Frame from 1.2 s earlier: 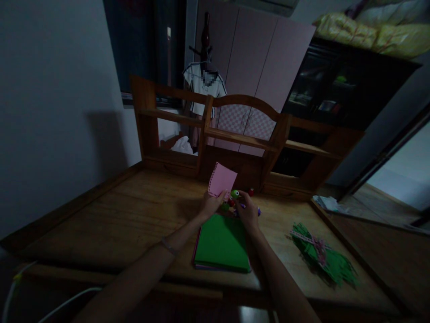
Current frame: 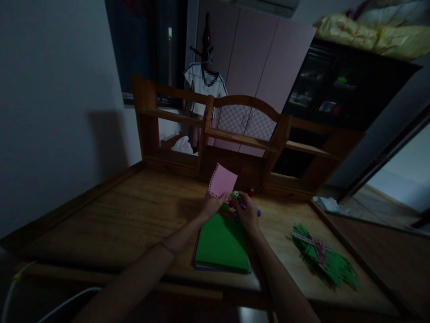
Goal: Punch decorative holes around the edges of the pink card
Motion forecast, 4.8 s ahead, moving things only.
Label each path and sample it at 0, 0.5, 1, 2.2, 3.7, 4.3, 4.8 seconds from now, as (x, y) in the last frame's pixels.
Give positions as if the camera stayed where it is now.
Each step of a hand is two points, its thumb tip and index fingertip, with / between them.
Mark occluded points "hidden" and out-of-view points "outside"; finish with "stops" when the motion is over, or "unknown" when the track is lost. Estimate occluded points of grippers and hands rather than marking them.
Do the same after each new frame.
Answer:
pink card: (222, 182) (225, 183) (225, 183) (224, 183) (226, 185) (227, 183) (229, 188)
left hand: (227, 193)/(227, 190) (228, 193)/(229, 189) (228, 193)/(229, 189) (227, 192)/(228, 191) (230, 195)/(231, 191) (231, 194)/(232, 189) (234, 200)/(235, 193)
right hand: (235, 201)/(237, 194) (235, 201)/(235, 193) (234, 202)/(234, 193) (233, 202)/(234, 192) (237, 199)/(234, 202) (238, 197)/(237, 198) (240, 201)/(237, 203)

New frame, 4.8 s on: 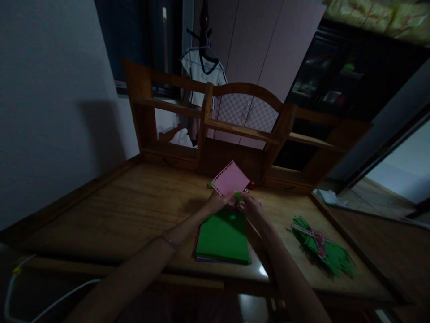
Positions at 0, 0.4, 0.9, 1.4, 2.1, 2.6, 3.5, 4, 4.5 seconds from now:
green craft punch: (239, 196) (237, 197) (236, 199) (238, 200) (237, 200) (237, 201) (238, 200) (244, 194) (251, 193)
right hand: (241, 194)/(238, 196) (240, 195)/(236, 196) (239, 195)/(235, 196) (238, 196)/(237, 198) (238, 196)/(236, 197) (238, 197)/(236, 196) (239, 194)/(237, 196) (249, 187)/(241, 196) (258, 186)/(246, 194)

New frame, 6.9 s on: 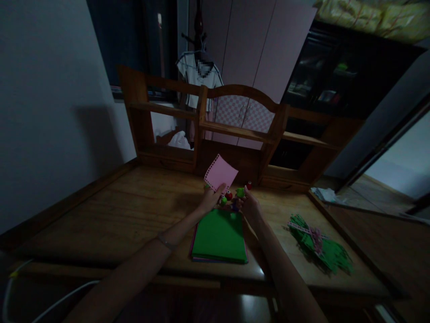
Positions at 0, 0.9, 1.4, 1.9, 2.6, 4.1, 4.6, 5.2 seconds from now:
pink card: hidden (222, 179) (225, 179) (224, 180) (227, 182) (229, 184) stops
green craft punch: (241, 193) (240, 193) (241, 192) (239, 195) (235, 198) stops

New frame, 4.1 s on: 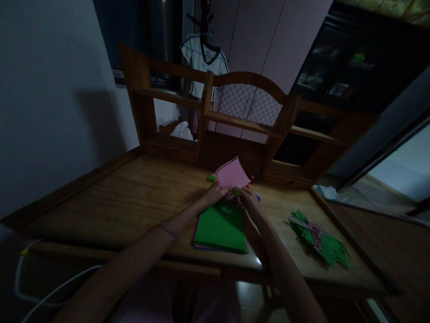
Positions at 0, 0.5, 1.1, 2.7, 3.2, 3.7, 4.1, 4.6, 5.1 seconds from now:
green craft punch: (236, 192) (237, 192) (237, 192) (237, 193) (238, 191) (242, 189) stops
right hand: (237, 188)/(237, 194) (238, 188)/(237, 194) (238, 187)/(235, 193) (238, 188)/(237, 192) (238, 186)/(235, 191) (244, 183)/(239, 193) (246, 181)/(240, 192) stops

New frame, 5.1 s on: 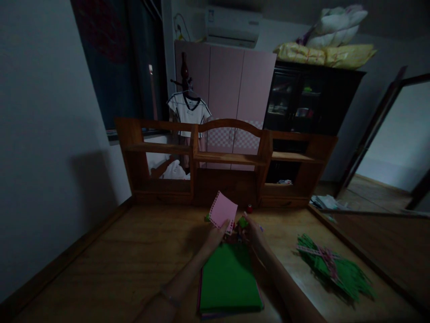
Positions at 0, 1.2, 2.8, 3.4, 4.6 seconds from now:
green craft punch: (243, 222) (252, 219) (240, 222) (240, 227) (238, 228)
right hand: (245, 215)/(241, 227) (249, 216)/(249, 217) (240, 226)/(241, 217) (238, 232)/(236, 223) (237, 234)/(234, 225)

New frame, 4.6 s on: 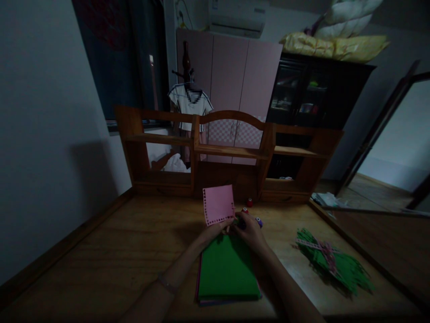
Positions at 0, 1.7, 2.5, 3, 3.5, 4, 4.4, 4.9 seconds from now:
pink card: (219, 204) hidden (194, 197) (196, 196) (201, 197) (215, 199) (226, 201) (226, 203)
purple craft punch: (241, 224) (241, 224) (241, 224) (241, 224) (240, 218) (242, 213) (240, 215) (240, 216)
right hand: (236, 226)/(234, 217) (251, 211)/(248, 210) (252, 212)/(250, 210) (235, 231)/(237, 224) (241, 217)/(242, 214) (246, 211)/(244, 211) (242, 212)/(240, 215) (242, 212)/(241, 215)

